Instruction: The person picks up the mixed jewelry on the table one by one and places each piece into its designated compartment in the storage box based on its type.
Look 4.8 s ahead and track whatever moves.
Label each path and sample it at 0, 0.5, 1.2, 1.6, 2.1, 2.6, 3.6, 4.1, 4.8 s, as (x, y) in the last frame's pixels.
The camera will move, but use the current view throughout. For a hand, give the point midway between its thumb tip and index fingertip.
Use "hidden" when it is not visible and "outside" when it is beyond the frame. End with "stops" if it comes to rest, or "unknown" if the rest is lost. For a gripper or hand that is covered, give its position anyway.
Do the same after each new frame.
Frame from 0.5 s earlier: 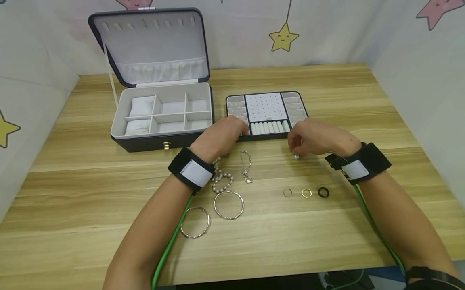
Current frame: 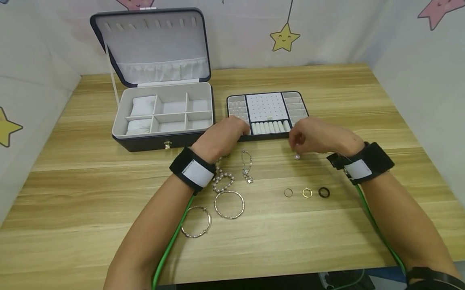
pearl stud earring: hidden (297, 140) (295, 132) (292, 128) (292, 118) (291, 111) (284, 111) (282, 113) (281, 113)
right hand: (290, 150) (289, 146) (288, 134) (287, 130) (286, 120) (285, 113) (279, 113) stops

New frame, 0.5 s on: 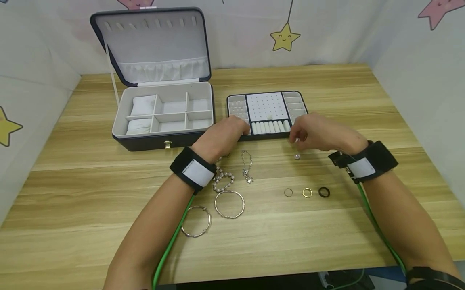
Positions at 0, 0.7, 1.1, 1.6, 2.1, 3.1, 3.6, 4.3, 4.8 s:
pearl stud earring: (297, 140) (295, 132) (292, 128) (292, 118) (292, 111) (284, 110) stops
right hand: (289, 146) (288, 133) (288, 129) (286, 120) (285, 113) (279, 113) stops

